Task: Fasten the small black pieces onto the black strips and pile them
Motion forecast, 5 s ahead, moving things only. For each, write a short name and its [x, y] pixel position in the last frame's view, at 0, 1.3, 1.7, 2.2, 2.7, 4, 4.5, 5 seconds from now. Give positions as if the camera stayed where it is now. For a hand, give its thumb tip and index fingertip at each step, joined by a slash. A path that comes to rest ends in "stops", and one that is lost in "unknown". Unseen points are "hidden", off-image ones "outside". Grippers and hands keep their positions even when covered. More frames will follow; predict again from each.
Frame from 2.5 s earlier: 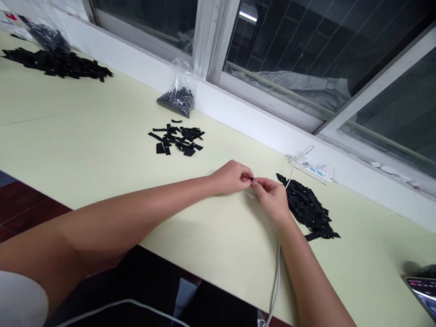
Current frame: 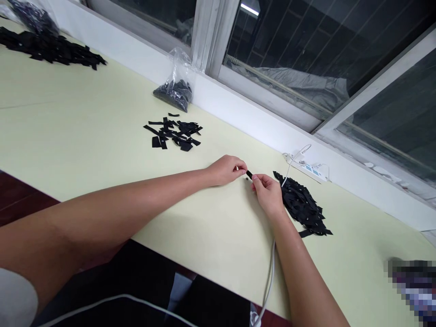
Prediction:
left hand: [246, 172]/[247, 174] [246, 178]/[245, 179] [247, 176]/[250, 171] [245, 173]/[247, 175] [248, 170]/[250, 172] [245, 162]/[246, 166] [244, 165]/[245, 169] [245, 168]/[246, 171]
right hand: [252, 175]/[249, 180] [249, 179]/[247, 177] [250, 179]/[247, 177] [253, 177]/[249, 175] [256, 177]/[249, 172] [251, 180]/[248, 177] [255, 185]/[253, 187] [257, 183]/[255, 186]

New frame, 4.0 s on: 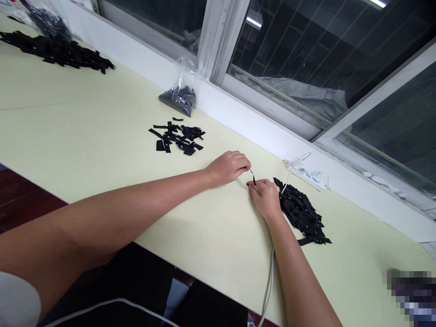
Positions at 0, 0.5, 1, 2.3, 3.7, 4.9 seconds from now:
black fabric strip: [253, 176] [252, 178] [252, 180] [260, 188] [259, 190] [256, 191]
small black plastic piece: [247, 184] [251, 190] [252, 192] hidden [263, 180] [260, 179]
left hand: [247, 168]/[248, 172] [246, 171]/[247, 175] [246, 174]/[248, 177] [253, 185]/[262, 185] [249, 184]/[259, 187] [249, 186]/[257, 188]
right hand: [252, 186]/[248, 183] [255, 191]/[253, 192] [257, 189]/[255, 192] [262, 179]/[264, 177] [265, 176]/[267, 178] [262, 179]/[259, 177]

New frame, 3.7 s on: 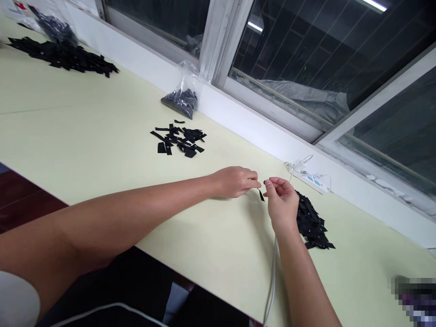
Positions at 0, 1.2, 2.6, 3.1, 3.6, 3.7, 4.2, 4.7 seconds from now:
black fabric strip: [260, 193] [258, 194] [264, 191] [260, 186] [260, 189] [259, 190] [257, 188] [255, 182]
right hand: [266, 179]/[269, 180] [263, 182]/[261, 180] [273, 180]/[272, 178] [264, 182]/[264, 178] [262, 183]/[261, 181] [263, 184]/[261, 181] [261, 185]/[257, 181] [259, 185]/[256, 182]

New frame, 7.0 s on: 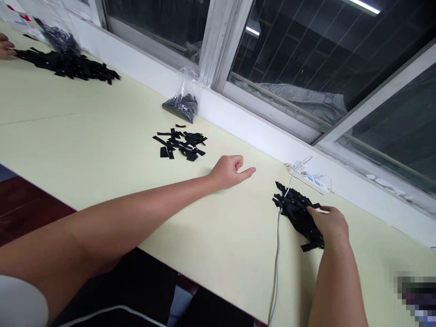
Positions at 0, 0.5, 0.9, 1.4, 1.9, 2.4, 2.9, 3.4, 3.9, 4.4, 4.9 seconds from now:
black fabric strip: hidden hidden hidden hidden [220, 152] [254, 185] [256, 190] [255, 188] [255, 188] [254, 185] [252, 190]
left hand: [255, 169]/[235, 169] [242, 177]/[245, 178] [197, 136]/[202, 140] [199, 150]/[200, 151] [221, 150]/[221, 152] [256, 184]/[255, 182] [256, 188]/[257, 187] [257, 191]/[254, 188] [255, 190]/[252, 194] [253, 188]/[252, 194] [249, 194]/[249, 200]
right hand: [309, 209]/[320, 209] [294, 192]/[302, 202] [279, 188]/[286, 200] [274, 190]/[281, 200] [269, 188]/[275, 197] [251, 188]/[254, 184] [255, 188]/[257, 189] [255, 189]/[255, 188] [256, 188]/[256, 189] [257, 189]/[255, 187] [256, 194]/[248, 190]

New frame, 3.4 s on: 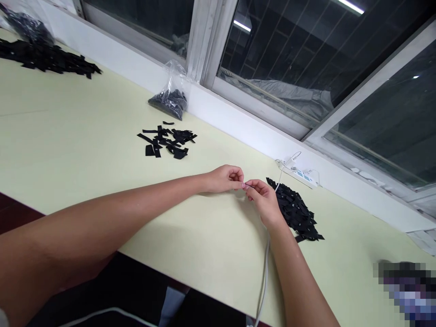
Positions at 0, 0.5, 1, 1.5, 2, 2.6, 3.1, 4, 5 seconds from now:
black fabric strip: [245, 185] [244, 185] [243, 182] [242, 188] [241, 185] [236, 181] [237, 184] [236, 169] [242, 178]
left hand: [246, 188]/[243, 186] [244, 187]/[242, 191] [243, 186]/[242, 191] [239, 191]/[239, 198] [239, 189]/[235, 195] [241, 186]/[241, 190] [239, 187]/[243, 191] [239, 169]/[238, 174] [241, 181]/[246, 182]
right hand: [244, 186]/[245, 185] [245, 185]/[245, 186] [247, 186]/[245, 184] [245, 191]/[238, 187] [246, 189]/[238, 183] [245, 187]/[243, 182] [245, 187]/[242, 186] [247, 192]/[247, 194] [247, 184]/[247, 184]

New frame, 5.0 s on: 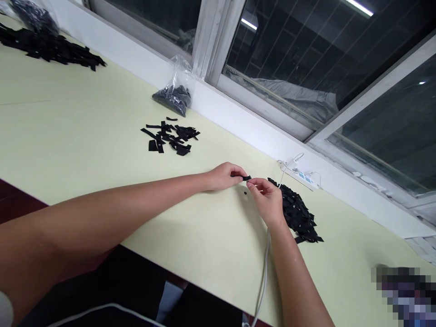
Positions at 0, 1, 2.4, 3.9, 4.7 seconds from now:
black fabric strip: [244, 177] [248, 182] [244, 180] [244, 177] [253, 179]
small black plastic piece: [245, 193] [245, 193] [245, 193] [246, 191] [261, 185]
left hand: [243, 180]/[248, 181] [249, 186]/[250, 186] [247, 184]/[246, 185] [245, 179]/[243, 180] [253, 181]/[253, 181]
right hand: [249, 184]/[249, 183] [249, 185]/[249, 185] [247, 184]/[249, 187] [247, 193]/[246, 196] [265, 179]/[267, 179]

